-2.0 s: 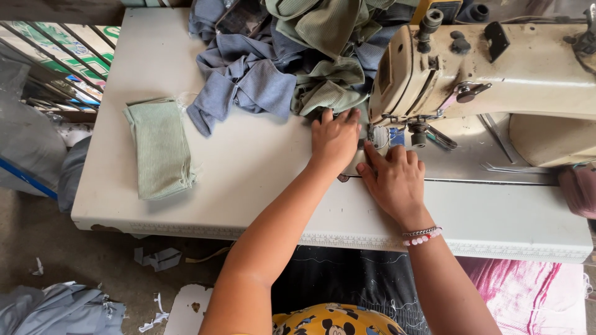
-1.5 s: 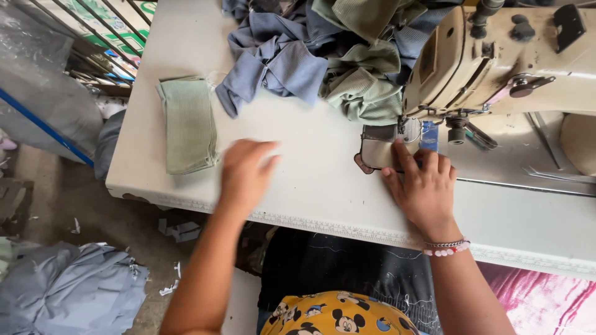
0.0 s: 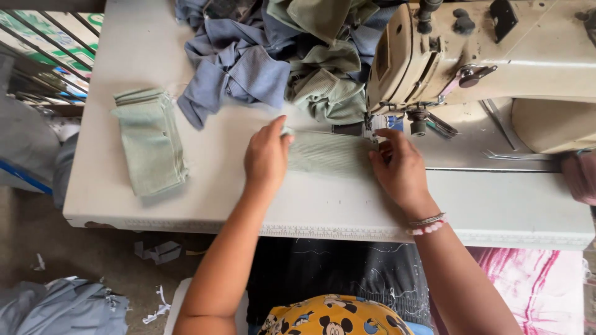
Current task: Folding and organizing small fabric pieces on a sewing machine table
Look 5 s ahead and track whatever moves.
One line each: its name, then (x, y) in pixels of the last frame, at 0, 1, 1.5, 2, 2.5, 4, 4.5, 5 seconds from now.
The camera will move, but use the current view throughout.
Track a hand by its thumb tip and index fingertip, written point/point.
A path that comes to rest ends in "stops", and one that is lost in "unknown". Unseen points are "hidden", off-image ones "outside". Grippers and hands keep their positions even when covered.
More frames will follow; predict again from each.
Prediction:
green ribbed fabric piece: (330, 154) (319, 141) (320, 141) (316, 123) (314, 119) (352, 174) (349, 164) (345, 142)
left hand: (289, 137)/(283, 118) (363, 148)/(360, 130) (361, 154)/(361, 136) (360, 129)/(360, 111) (359, 117)/(356, 104) (381, 232)/(370, 234) (361, 200)/(359, 183) (358, 176)/(360, 156)
right hand: (371, 156)/(378, 134) (366, 171)/(367, 157) (366, 173)/(368, 159) (358, 155)/(366, 138) (360, 158)/(367, 137) (384, 225)/(383, 207) (366, 226)/(367, 204) (362, 198)/(368, 178)

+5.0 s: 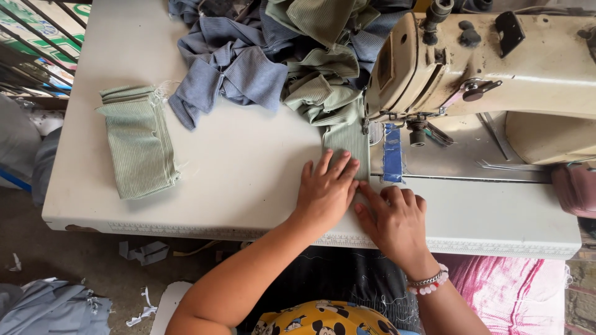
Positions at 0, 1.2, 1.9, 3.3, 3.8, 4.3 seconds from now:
green ribbed fabric piece: (344, 149) (333, 100) (336, 123) (336, 129) (333, 111) (328, 97)
left hand: (355, 183)/(357, 163) (352, 127)/(354, 116) (346, 157)/(330, 138) (355, 163)/(357, 150) (357, 143)/(357, 131) (355, 128)/(353, 111)
right hand: (358, 206)/(364, 186) (351, 162)/(362, 142) (361, 178)/(368, 158) (361, 186)/(367, 167) (356, 168)/(366, 147) (351, 184)/(366, 154)

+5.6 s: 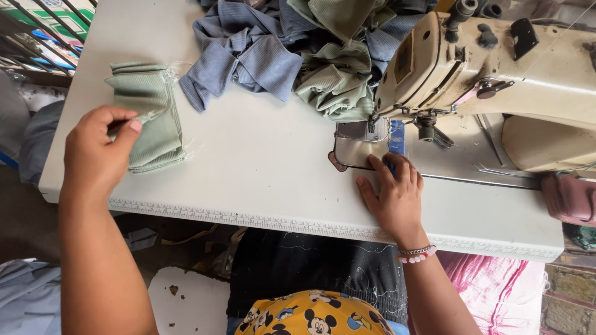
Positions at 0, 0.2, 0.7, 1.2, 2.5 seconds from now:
green ribbed fabric piece: (144, 121) (150, 111) (341, 174) (321, 152) (322, 136)
left hand: (134, 125)/(134, 117) (171, 106)/(167, 99) (308, 131)/(301, 125) (358, 155)/(356, 150) (359, 155)/(363, 132)
right hand: (360, 180)/(372, 158) (361, 183)/(369, 160) (381, 203)/(382, 199) (367, 157)/(367, 143) (362, 174)/(369, 159)

